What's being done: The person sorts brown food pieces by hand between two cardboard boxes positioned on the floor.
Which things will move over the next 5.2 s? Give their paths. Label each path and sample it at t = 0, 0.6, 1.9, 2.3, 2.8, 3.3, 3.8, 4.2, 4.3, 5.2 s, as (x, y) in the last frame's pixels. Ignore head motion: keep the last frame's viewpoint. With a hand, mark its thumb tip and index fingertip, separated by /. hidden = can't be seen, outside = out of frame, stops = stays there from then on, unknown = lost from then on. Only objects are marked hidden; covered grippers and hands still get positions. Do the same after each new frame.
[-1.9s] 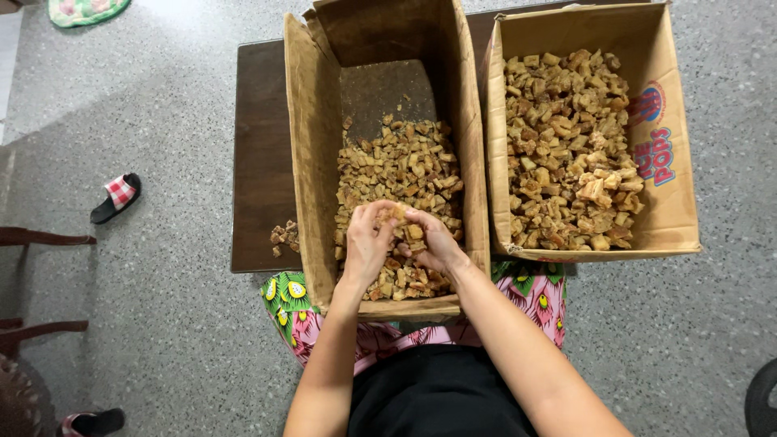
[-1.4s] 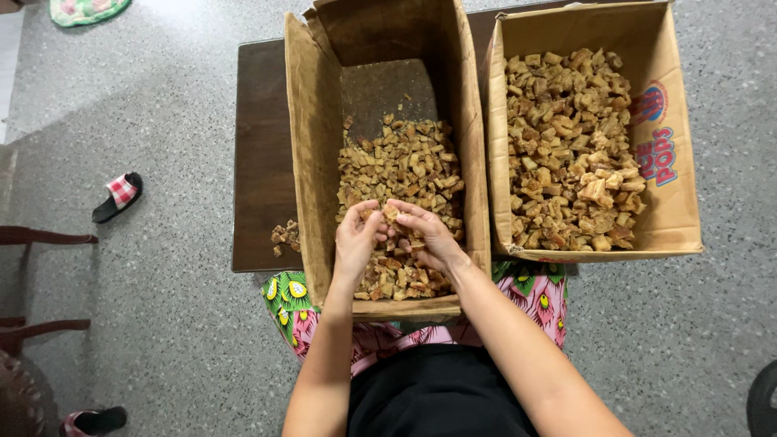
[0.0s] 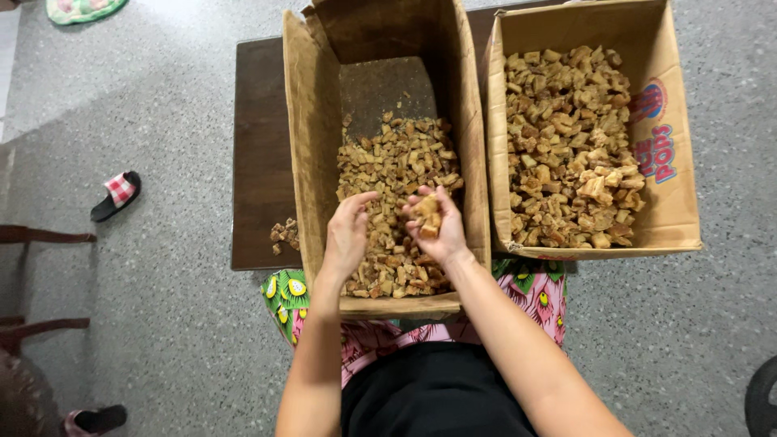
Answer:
handful of brown food pieces: (427, 216) (429, 211) (414, 215) (411, 215) (410, 218) (415, 218) stops
left hand: (364, 216)/(374, 194) (416, 285)/(405, 267) (389, 230)/(404, 177) (361, 198)/(368, 189) (366, 201)/(386, 200) (398, 206)/(404, 186) (406, 222)/(404, 212) (373, 217)/(386, 210) (364, 213)/(377, 207) (364, 228)/(367, 221)
right hand: (441, 185)/(421, 190) (457, 184)/(433, 175) (435, 194)/(404, 184) (431, 193)/(405, 181) (432, 190)/(401, 186) (431, 195)/(399, 192) (434, 191)/(407, 182) stops

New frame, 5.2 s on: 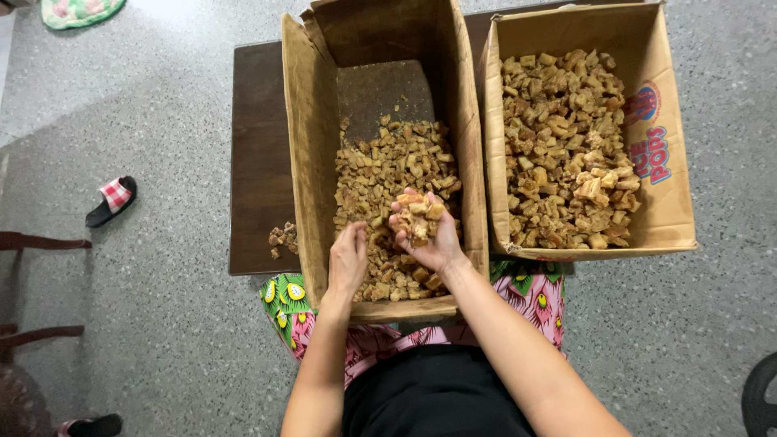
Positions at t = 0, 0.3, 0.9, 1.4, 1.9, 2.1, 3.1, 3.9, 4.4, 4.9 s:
handful of brown food pieces: (418, 218) (476, 189) hidden hidden hidden hidden hidden hidden hidden hidden
left hand: (362, 230)/(365, 222) (380, 248)/(367, 225) (395, 271)/(369, 234) (398, 275)/(369, 225) (413, 300)/(396, 256) (408, 299)/(398, 263) (395, 230)/(390, 208) (405, 215)/(397, 203) (391, 210)/(389, 206) (390, 213)/(392, 209)
right hand: (432, 193)/(407, 189) (504, 159)/(472, 158) (595, 55)/(583, 62) (434, 198)/(431, 195) (432, 202)/(430, 199) (431, 201)/(429, 198) (441, 190)/(405, 191) (420, 199)/(400, 202) (417, 201)/(395, 207) (415, 203)/(398, 209)

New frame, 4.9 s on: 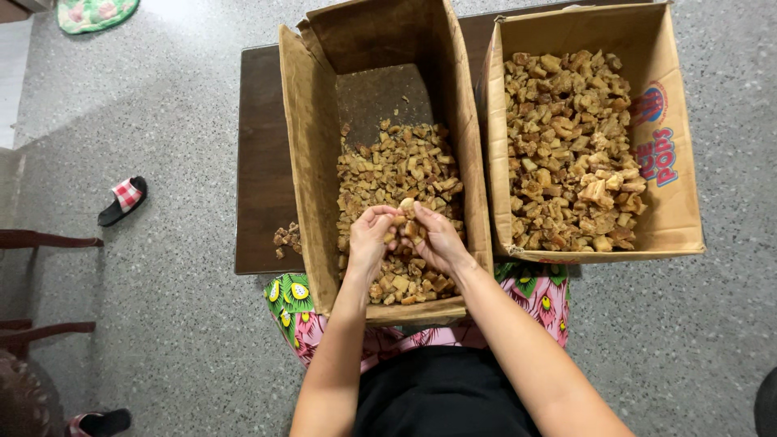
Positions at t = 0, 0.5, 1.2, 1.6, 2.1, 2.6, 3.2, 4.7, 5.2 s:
handful of brown food pieces: (408, 222) (411, 221) (418, 221) (418, 219) (417, 220) (424, 219) (431, 222) hidden hidden
left hand: (391, 213)/(394, 210) (389, 206)/(386, 199) (404, 213)/(408, 200) (383, 209)/(386, 195) (398, 208)/(409, 192) (417, 188)/(426, 171) (373, 216)/(374, 210) (378, 282)/(382, 252) (391, 223)/(403, 197)
right hand: (416, 203)/(400, 210) (418, 206)/(406, 202) (427, 201)/(407, 200) (437, 194)/(407, 194) (441, 196)/(410, 199) (442, 195)/(413, 203) (449, 193)/(428, 200) (442, 198)/(441, 197) (432, 193)/(398, 199)

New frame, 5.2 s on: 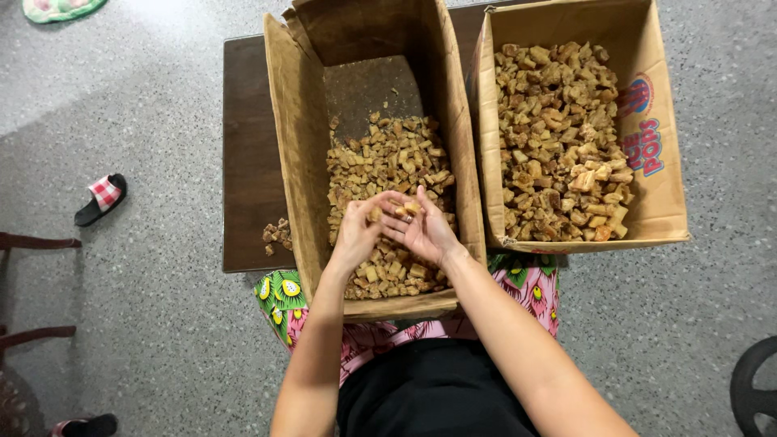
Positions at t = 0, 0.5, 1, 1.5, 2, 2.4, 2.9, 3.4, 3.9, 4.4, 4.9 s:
handful of brown food pieces: (407, 210) (409, 215) (388, 216) (391, 214) (393, 221) (395, 216) (433, 211) (429, 208) (407, 225) (409, 221) (409, 217)
left hand: (383, 218)/(394, 191) (384, 218)/(380, 194) (392, 219)/(383, 209) (376, 212)/(383, 215) (383, 213)/(384, 213) (358, 204)/(370, 207) (378, 197)/(368, 186) (387, 287)/(384, 254) (401, 219)/(405, 210) (401, 206)/(410, 192) (367, 209)/(367, 197)
right hand: (424, 186)/(390, 193) (416, 192)/(391, 196) (394, 208)/(384, 208) (401, 200)/(392, 211) (394, 208)/(386, 210) (396, 213)/(387, 201) (446, 191)/(439, 196) (437, 193)/(432, 189) (433, 186)/(400, 192) (422, 189)/(391, 197) (430, 188)/(398, 184)

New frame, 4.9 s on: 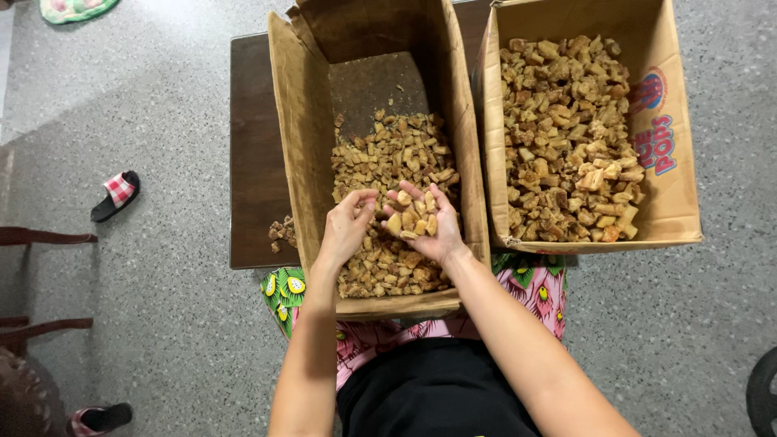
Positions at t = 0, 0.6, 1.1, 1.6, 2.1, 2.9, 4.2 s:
handful of brown food pieces: (413, 215) (430, 207) (426, 207) (412, 216) (412, 218) (406, 224) (610, 67)
left hand: (371, 207)/(371, 195) (417, 289)/(413, 256) (384, 237)/(384, 228) (390, 217)/(398, 188) (371, 199)/(379, 186) (384, 195)/(388, 170) (353, 216)/(349, 204)
right hand: (434, 186)/(402, 182) (456, 184)/(431, 174) (453, 184)/(425, 175) (435, 185)/(403, 186) (431, 188)/(397, 188) (425, 188)/(389, 196) (662, 32)/(626, 52)

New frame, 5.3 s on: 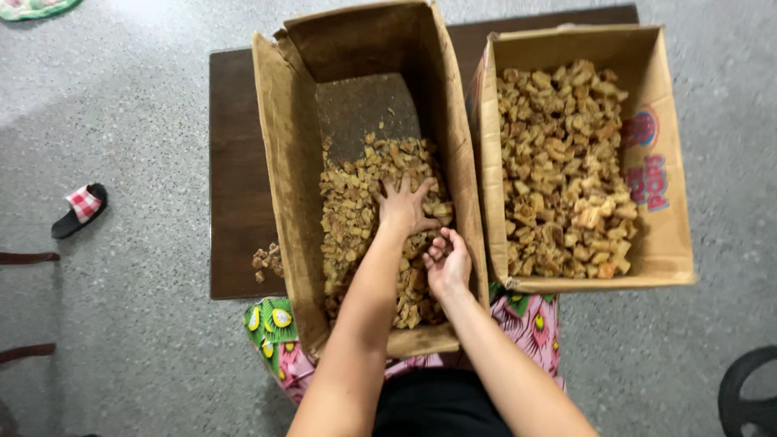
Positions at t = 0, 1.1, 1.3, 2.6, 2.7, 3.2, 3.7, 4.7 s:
handful of brown food pieces: hidden (392, 252) (387, 249) (397, 250) (397, 249) (403, 251) (406, 255) (435, 241)
left hand: (437, 229)/(431, 179) (384, 259)/(370, 223) (375, 256)/(371, 227) (364, 251)/(363, 235) (365, 251)/(366, 236) (382, 251)/(390, 235) (364, 241)/(378, 224) (414, 276)/(404, 237)
right hand: (453, 232)/(445, 233) (418, 218)/(388, 223) (406, 230)/(382, 230) (415, 228)/(390, 226) (419, 224)/(388, 224) (423, 218)/(386, 222) (423, 219)/(387, 225) (445, 216)/(440, 217)

